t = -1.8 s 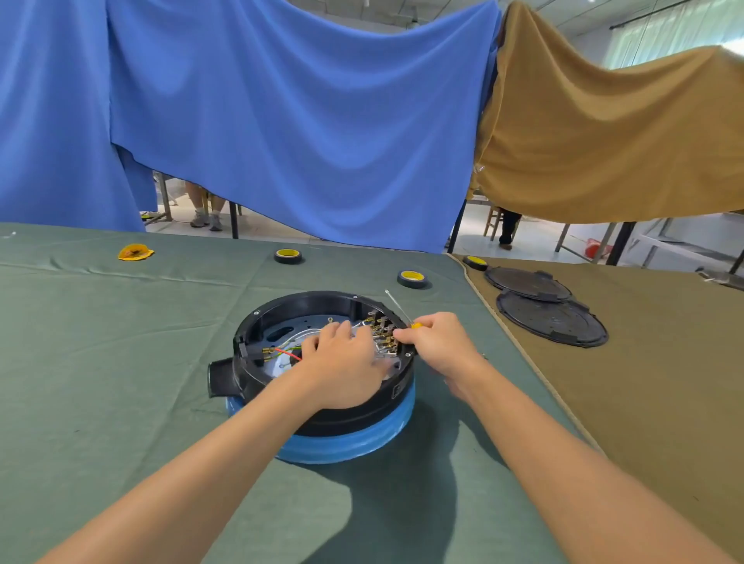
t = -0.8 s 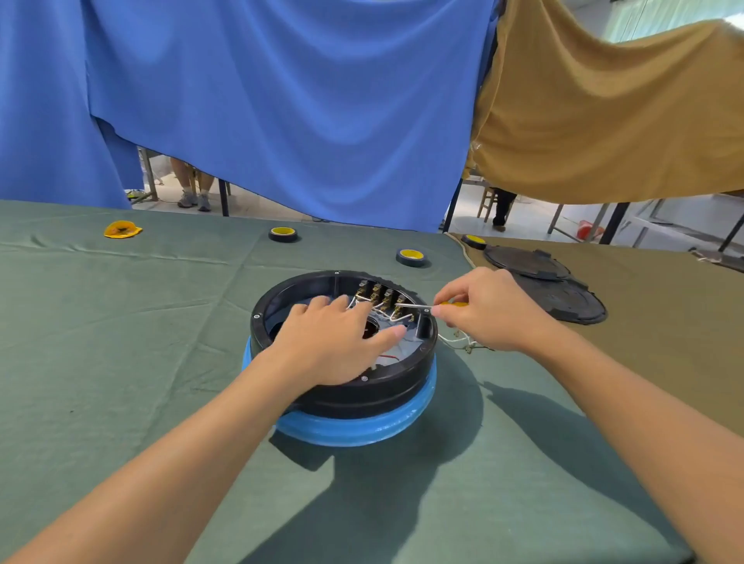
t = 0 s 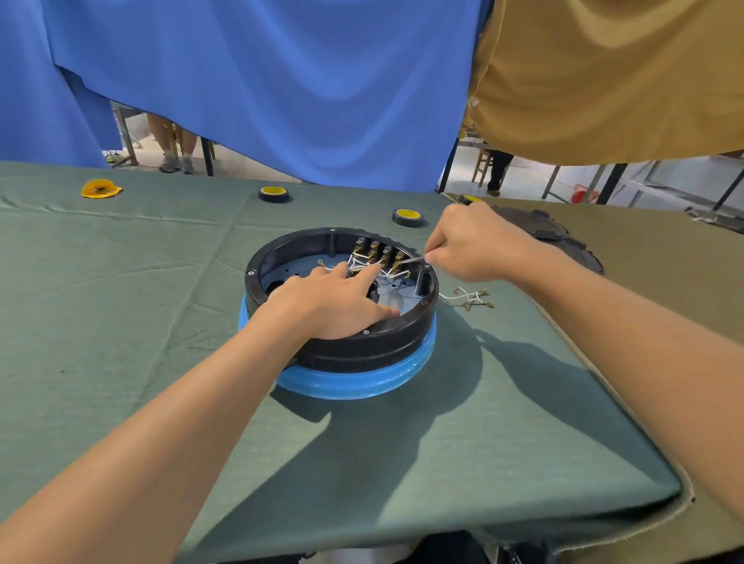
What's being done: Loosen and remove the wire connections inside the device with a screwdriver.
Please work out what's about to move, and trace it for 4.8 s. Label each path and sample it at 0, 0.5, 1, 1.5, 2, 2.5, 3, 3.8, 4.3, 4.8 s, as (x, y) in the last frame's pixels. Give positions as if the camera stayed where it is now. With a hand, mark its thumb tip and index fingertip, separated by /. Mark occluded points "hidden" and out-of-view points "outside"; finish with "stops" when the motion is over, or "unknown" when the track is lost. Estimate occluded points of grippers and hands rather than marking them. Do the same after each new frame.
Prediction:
yellow-handled screwdriver: (427, 257) (423, 254) (431, 253) (435, 251) (473, 269) (481, 273) (458, 253) (488, 292) (441, 261) (421, 256)
white wire with brass terminals: (398, 276) (398, 276) (398, 276) (398, 276) (417, 283) (431, 279) (460, 263) (484, 297) hidden hidden
left hand: (399, 305)/(379, 259) (397, 304)/(384, 266) (397, 306)/(383, 267) (395, 308)/(384, 268) (400, 284)/(403, 285) (391, 277)/(393, 283) (420, 247)/(418, 254) (430, 282)/(385, 247) (378, 291)/(358, 253) (376, 289)/(373, 258)
right hand: (435, 250)/(440, 260) (432, 244)/(436, 253) (435, 246)/(432, 255) (439, 244)/(434, 254) (476, 272)/(465, 275) (458, 267)/(463, 276) (436, 259)/(440, 282) (478, 304)/(494, 297) (426, 257)/(423, 259) (411, 253)/(413, 264)

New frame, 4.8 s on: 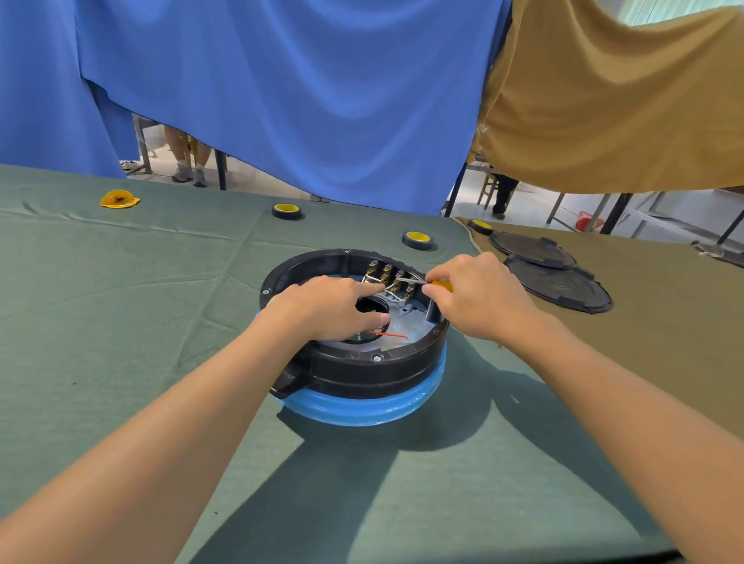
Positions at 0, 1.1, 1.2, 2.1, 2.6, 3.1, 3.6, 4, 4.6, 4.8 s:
yellow-handled screwdriver: (435, 283) (419, 272) (424, 271) (431, 271) (425, 273) (424, 271) (422, 270) (441, 271) stops
left hand: (389, 314)/(386, 281) (387, 324)/(365, 277) (385, 325)/(350, 280) (385, 326)/(336, 315) stops
right hand: (426, 279)/(427, 290) (428, 266)/(433, 271) (430, 265)/(438, 268) (435, 265)/(436, 272) (431, 268)/(444, 280) (435, 264)/(444, 272) (435, 262)/(439, 263) (438, 268)/(440, 277) stops

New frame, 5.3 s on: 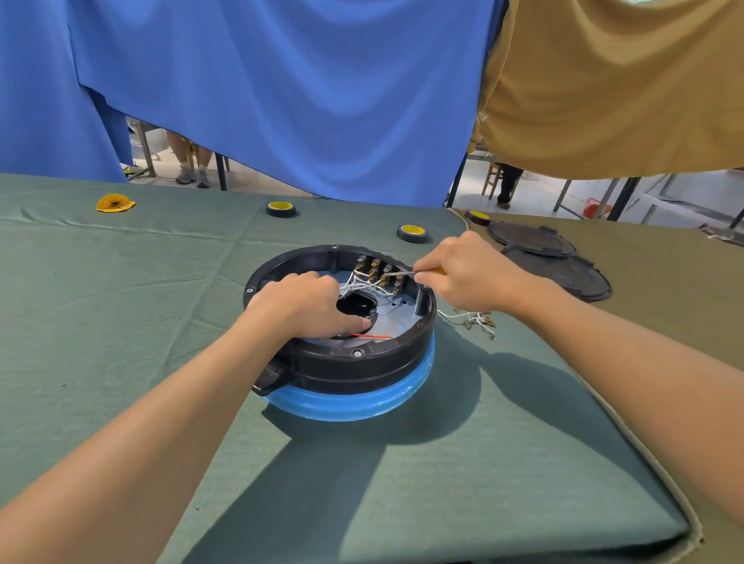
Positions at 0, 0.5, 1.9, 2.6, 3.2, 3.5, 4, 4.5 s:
yellow-handled screwdriver: (423, 272) (428, 270) (481, 269) (524, 321) (450, 275) (425, 273) (402, 266) (407, 255)
white wire with brass terminals: (362, 286) (362, 286) (447, 277) (475, 314) (479, 325) (481, 331) stops
left hand: (371, 321)/(326, 312) (370, 321)/(337, 275) (447, 273)/(436, 277) (447, 300)/(419, 294) (367, 298)/(349, 278) (366, 300)/(362, 276) (366, 308)/(358, 284) (364, 311)/(359, 288)
right hand: (416, 270)/(432, 296) (418, 264)/(412, 270) (452, 260)/(453, 290) (500, 319)/(525, 345) (440, 272)/(437, 270) (410, 267)/(409, 272) (400, 261)/(401, 276) (407, 251)/(409, 257)

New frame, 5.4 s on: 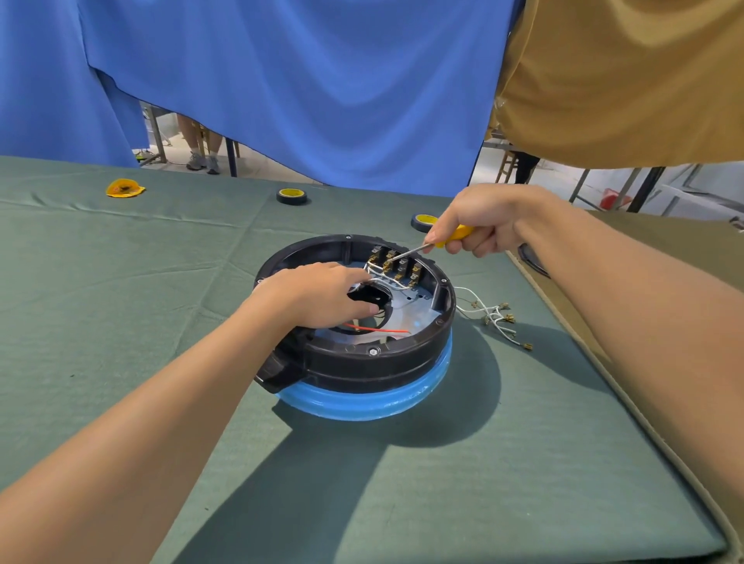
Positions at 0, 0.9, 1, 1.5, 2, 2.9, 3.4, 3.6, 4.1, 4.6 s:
yellow-handled screwdriver: (437, 242) (437, 248) (437, 248) (420, 252) (413, 246) (415, 251) (438, 246) (439, 240) (439, 230) (550, 259)
white wire with brass terminals: (384, 278) (384, 278) (384, 278) (384, 278) (384, 278) (384, 278) (384, 278) (376, 271) (401, 232) (489, 251)
left hand: (379, 304)/(373, 276) (377, 302)/(370, 272) (377, 303)/(370, 273) (377, 303)/(372, 272) (379, 303)/(373, 276) (379, 301)/(372, 275) (374, 299)/(366, 272) (374, 285)/(366, 255) (385, 271)/(402, 220) (467, 296)/(475, 253)
right hand: (431, 243)/(431, 254) (428, 248)/(430, 260) (427, 249)/(429, 259) (417, 245)/(415, 255) (406, 241)/(400, 252) (412, 246)/(406, 255) (428, 241)/(419, 246) (431, 238)/(422, 235) (411, 236)/(415, 241) (515, 273)/(514, 265)

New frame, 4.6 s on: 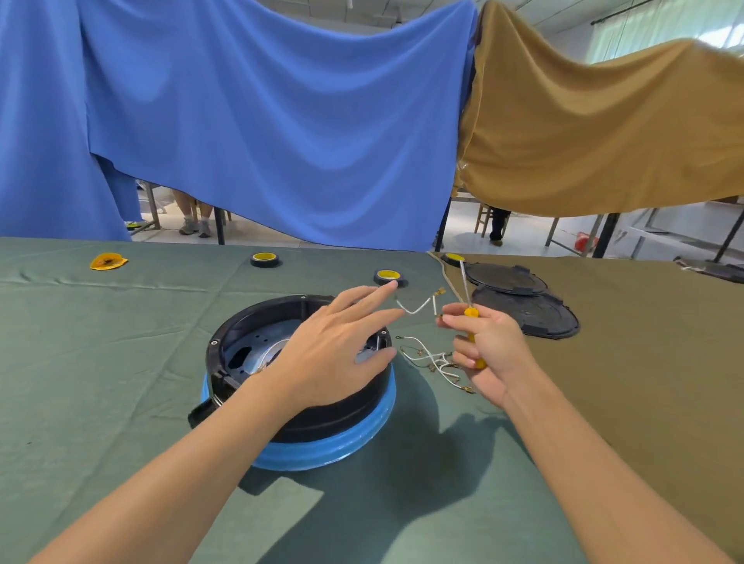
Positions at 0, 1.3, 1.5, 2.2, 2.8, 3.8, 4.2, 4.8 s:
yellow-handled screwdriver: (471, 309) (397, 328) (385, 325) (384, 317) (386, 315) (376, 315) (377, 314) (360, 322)
left hand: (395, 347)/(403, 308) (351, 370)/(338, 391) (351, 370)/(339, 393) (355, 372)/(350, 364) (357, 369)/(352, 363) (356, 371)/(354, 364) (356, 369)/(354, 364) (350, 368)/(347, 374)
right hand: (443, 323)/(442, 316) (395, 325)/(389, 334) (387, 322)/(387, 337) (394, 312)/(392, 317) (394, 311)/(394, 315) (383, 314)/(377, 334) (384, 311)/(377, 319) (368, 313)/(358, 326)

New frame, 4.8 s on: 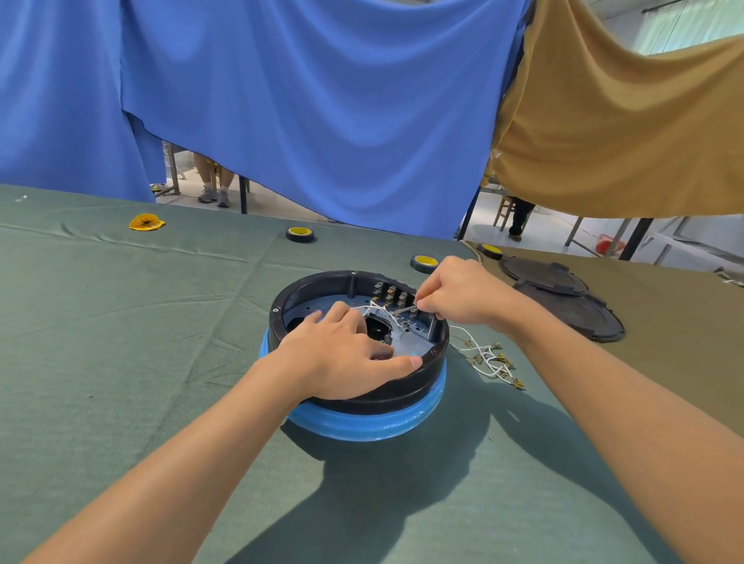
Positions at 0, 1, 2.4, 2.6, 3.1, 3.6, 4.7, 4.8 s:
yellow-handled screwdriver: (415, 307) (414, 291) (416, 292) (428, 290) (414, 297) (421, 302) (405, 292) (403, 290)
left hand: (417, 353)/(400, 359) (402, 351)/(384, 306) (404, 352)/(382, 306) (403, 352)/(382, 305) (403, 351)/(382, 304) (403, 350)/(379, 310) (403, 352)/(385, 313) (403, 352)/(386, 307)
right hand: (424, 299)/(412, 311) (427, 283)/(416, 298) (424, 288)/(417, 294) (428, 289)/(424, 294) (426, 288)/(422, 302) (426, 296)/(414, 302) (412, 286)/(416, 307) (409, 284)/(407, 303)

